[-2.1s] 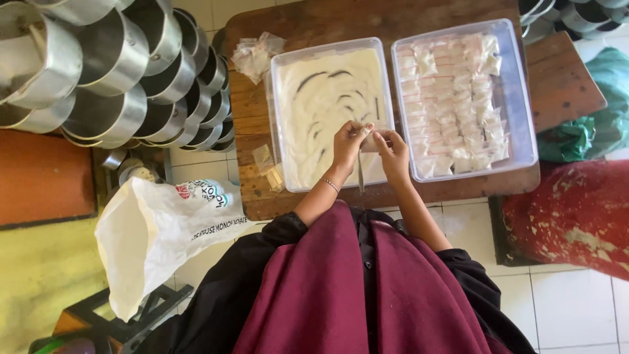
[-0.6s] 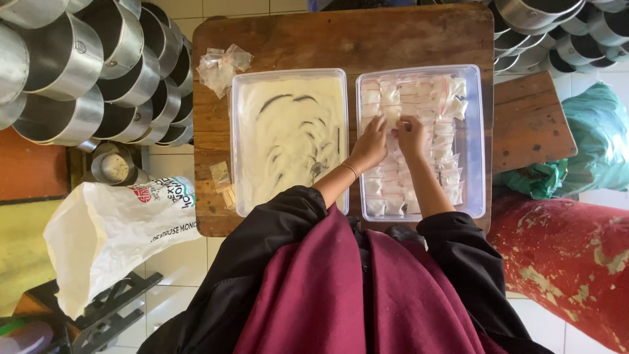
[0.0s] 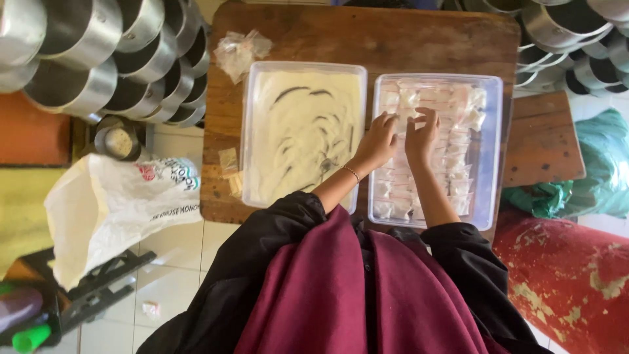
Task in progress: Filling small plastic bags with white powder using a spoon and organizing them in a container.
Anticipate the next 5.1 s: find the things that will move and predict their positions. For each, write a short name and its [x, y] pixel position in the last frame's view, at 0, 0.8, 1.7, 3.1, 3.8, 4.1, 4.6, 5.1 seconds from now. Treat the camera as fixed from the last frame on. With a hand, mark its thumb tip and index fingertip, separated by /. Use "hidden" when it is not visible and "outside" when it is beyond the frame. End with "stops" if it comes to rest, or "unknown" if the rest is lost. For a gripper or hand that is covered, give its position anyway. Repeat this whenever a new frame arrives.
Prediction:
small clear zip bag: [228, 158] hidden [230, 182] [250, 147] [286, 170] [291, 173] [286, 175] [273, 162]
left hand: [394, 138]/[397, 118] [213, 160]/[210, 148] [207, 200]/[207, 185] [236, 166]/[238, 159] [282, 176]/[281, 175] [285, 179]/[286, 177] [271, 181]/[266, 166] [267, 169]/[267, 165]
right hand: [409, 119]/[416, 110] [237, 148]/[231, 145] [228, 174]/[229, 172] [229, 175]/[230, 170] [278, 184]/[277, 182] [286, 182]/[286, 183] [290, 179]/[290, 180] [300, 191]/[295, 185]

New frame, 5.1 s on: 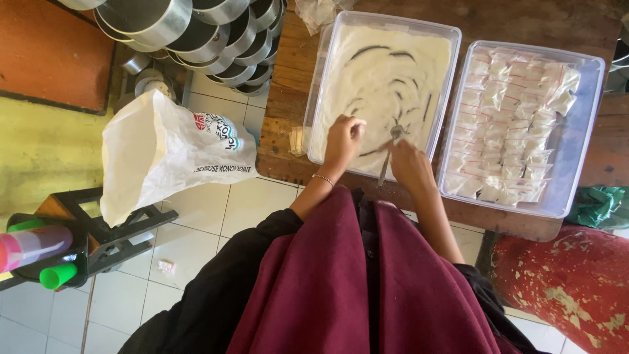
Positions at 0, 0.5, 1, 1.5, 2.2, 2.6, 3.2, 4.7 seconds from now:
metal spoon: [388, 157] [396, 147] [424, 104] [365, 138] [381, 133] [399, 126] [380, 107] [375, 151]
small clear zip bag: [360, 125] [332, 123] [334, 123] [332, 124] [334, 130] [342, 127] [353, 117] [336, 114]
left hand: [362, 128]/[364, 124] [332, 126]/[332, 125] [328, 129]/[329, 130] [325, 127]/[325, 125] [335, 128]/[335, 126] [345, 127]/[343, 125] [351, 119]/[351, 118] [334, 111]/[334, 111]
right hand: [392, 157]/[386, 149] [391, 151]/[392, 151] [445, 109]/[435, 105] [384, 131]/[373, 134] [422, 121]/[407, 126] [438, 117]/[422, 119] [419, 88]/[405, 97] [394, 140]/[383, 141]

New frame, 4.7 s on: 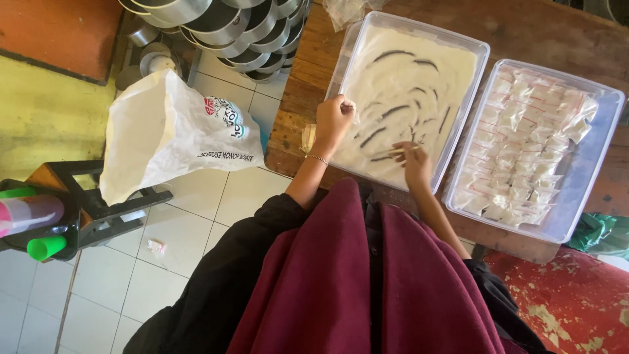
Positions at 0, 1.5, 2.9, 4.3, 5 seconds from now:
metal spoon: [387, 154] [395, 111] [390, 174] [393, 182] [393, 182]
small clear zip bag: [352, 112] [368, 127] [374, 120] [404, 137] [441, 146]
left hand: [351, 109]/[350, 109] [367, 122]/[366, 121] [375, 118]/[369, 117] [407, 125]/[408, 125] [441, 134]/[443, 132]
right hand: [407, 145]/[395, 145] [418, 97]/[409, 104] [399, 190]/[402, 188] [419, 128]/[422, 128] [461, 137]/[456, 140]

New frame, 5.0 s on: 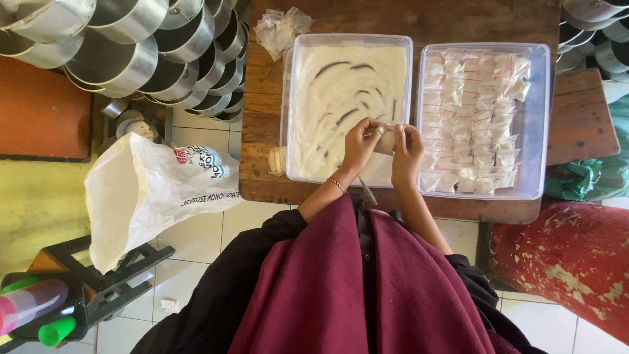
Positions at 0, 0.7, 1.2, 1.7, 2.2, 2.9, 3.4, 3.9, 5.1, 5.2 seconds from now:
small clear zip bag: [385, 140] [439, 130] [446, 124] hidden hidden hidden hidden hidden hidden hidden
small clear zip bag: hidden hidden hidden hidden hidden [261, 58] [267, 73] [267, 104] [325, 135] [333, 137]
left hand: [383, 128]/[384, 126] [442, 115]/[441, 116] [443, 125]/[443, 122] [352, 106]/[357, 97] [261, 113]/[264, 105] [258, 108]/[262, 100] [261, 108]/[265, 101] [272, 109]/[271, 109] [328, 136]/[329, 133] [335, 138]/[335, 136]
right hand: [399, 127]/[397, 130] [450, 126]/[451, 129] [451, 118]/[456, 116] [368, 99]/[369, 94] [269, 99]/[267, 98] [271, 83]/[266, 71] [275, 94]/[273, 84] [273, 122]/[268, 113] [329, 144]/[329, 135] [338, 146]/[339, 139]

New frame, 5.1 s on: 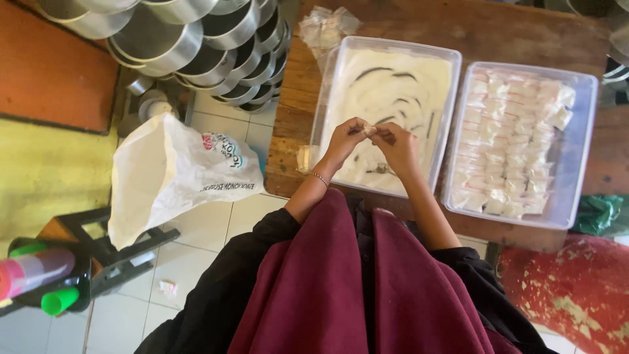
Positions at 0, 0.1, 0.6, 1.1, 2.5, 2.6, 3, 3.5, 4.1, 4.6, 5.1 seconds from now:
metal spoon: [391, 172] [391, 172] [391, 172] [391, 172] [391, 131] [381, 146] [383, 161] [409, 145] [397, 126] [369, 127] [403, 121]
small clear zip bag: [369, 130] [375, 133] [394, 150] [390, 153] [339, 132] [337, 132] [335, 130] [347, 133] [359, 135] [359, 137] [342, 137]
left hand: [371, 131]/[372, 128] [377, 134]/[377, 132] [388, 152]/[386, 147] [388, 153]/[389, 150] [340, 131]/[343, 125] [338, 130]/[340, 125] [338, 130]/[337, 125] [352, 133]/[348, 131] [360, 136]/[355, 136] [355, 132]/[351, 135] [342, 129]/[339, 130]
right hand: [372, 139]/[373, 130] [381, 142]/[382, 135] [403, 151]/[403, 151] [397, 155]/[401, 155] [417, 133]/[407, 131] [399, 139]/[388, 141] [412, 145]/[400, 150] [451, 135]/[436, 139] [435, 110]/[422, 119] [374, 118]/[382, 125] [431, 115]/[420, 122]

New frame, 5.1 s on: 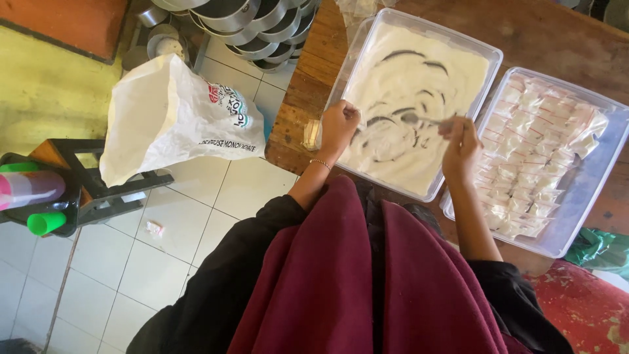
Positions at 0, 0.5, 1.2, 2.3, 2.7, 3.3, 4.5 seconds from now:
metal spoon: [429, 120] [392, 157] [427, 139] [369, 123] [406, 181] stops
small clear zip bag: [358, 123] [359, 121] [366, 129] [368, 122] [371, 123] [387, 136] [397, 141]
left hand: [359, 114]/[356, 114] [359, 117]/[356, 114] [366, 127]/[362, 126] [369, 120]/[362, 120] [368, 116]/[365, 115] [385, 118]/[385, 121] [394, 129]/[395, 125]
right hand: [458, 119]/[444, 124] [424, 148]/[409, 151] [476, 137]/[460, 138] [383, 120]/[385, 120] [402, 174]/[406, 172] [391, 134]/[400, 130] [412, 131]/[412, 133]

